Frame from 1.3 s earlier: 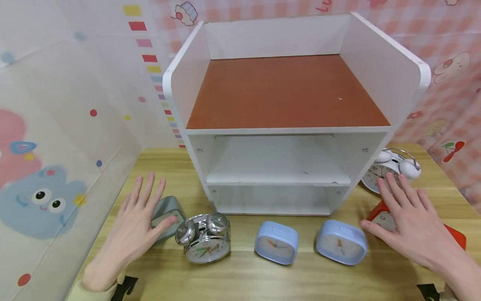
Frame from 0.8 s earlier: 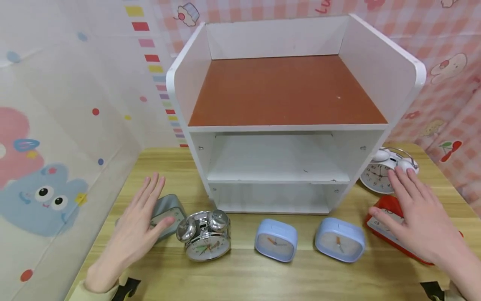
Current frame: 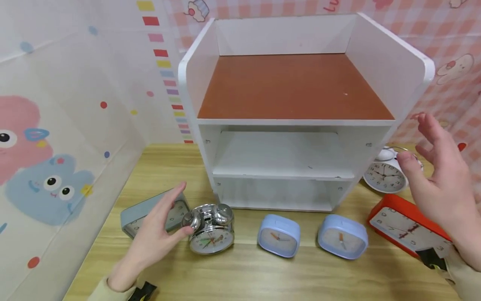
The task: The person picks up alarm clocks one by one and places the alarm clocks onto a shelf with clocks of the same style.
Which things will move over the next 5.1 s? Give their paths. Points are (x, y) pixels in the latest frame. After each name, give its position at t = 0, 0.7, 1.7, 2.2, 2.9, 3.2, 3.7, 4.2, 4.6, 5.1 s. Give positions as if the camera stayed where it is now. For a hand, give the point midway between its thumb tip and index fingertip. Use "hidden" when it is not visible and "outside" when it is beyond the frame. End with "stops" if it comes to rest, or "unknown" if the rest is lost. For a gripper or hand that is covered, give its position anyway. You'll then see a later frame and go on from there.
silver twin-bell alarm clock: (210, 230) (210, 230) (210, 230) (210, 230) (211, 230) (210, 231) (206, 228) (207, 224) (210, 214) (215, 196)
left hand: (193, 203) (200, 210) (208, 215) (209, 219) (209, 220) (209, 223) (204, 222) (204, 221) (209, 210) (212, 193)
right hand: (401, 133) (400, 104) (384, 96) stops

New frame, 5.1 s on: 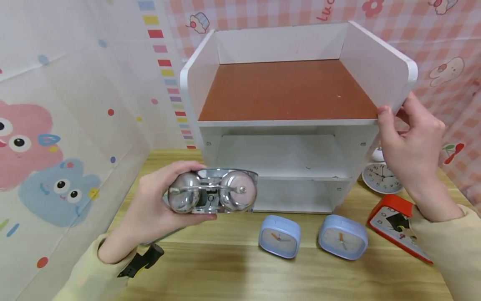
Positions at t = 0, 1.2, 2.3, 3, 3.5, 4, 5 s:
silver twin-bell alarm clock: (214, 191) (226, 100) (236, 70) (237, 67) stops
left hand: (212, 191) (217, 100) (230, 60) (234, 56) (230, 56) (230, 50) (229, 43)

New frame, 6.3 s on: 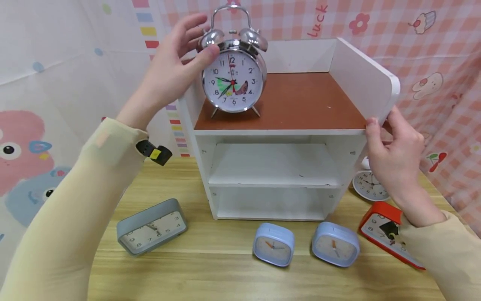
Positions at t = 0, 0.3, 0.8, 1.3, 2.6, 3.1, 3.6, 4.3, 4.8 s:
left hand: (213, 41) (195, 41) (183, 65) (188, 81) (191, 86) stops
right hand: (362, 111) (362, 111) (370, 108) (390, 117) (376, 163) (371, 169) (373, 171) (372, 171) (379, 167)

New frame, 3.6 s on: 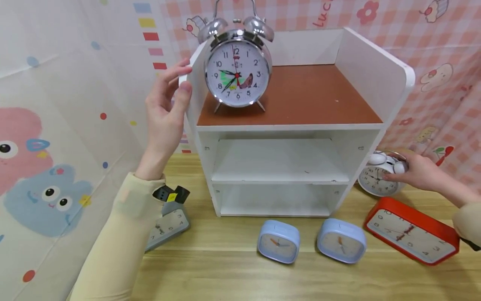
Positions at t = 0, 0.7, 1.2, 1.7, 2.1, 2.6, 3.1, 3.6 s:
white twin-bell alarm clock: (382, 174) (383, 175) (388, 170) (398, 163) (405, 163) (416, 166) (424, 167) hidden
right hand: (379, 166) (378, 166) (385, 163) (396, 156) (405, 155) (414, 156) (424, 155) unknown

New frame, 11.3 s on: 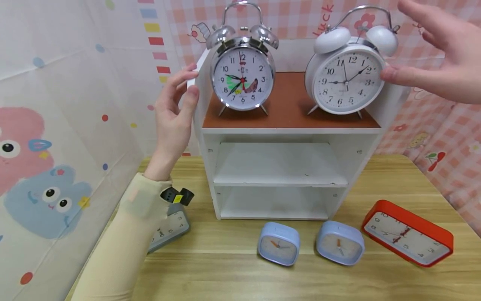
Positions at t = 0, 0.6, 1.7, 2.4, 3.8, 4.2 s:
right hand: (383, 42) (409, 75) (405, 154) (397, 183) (392, 217) (392, 217)

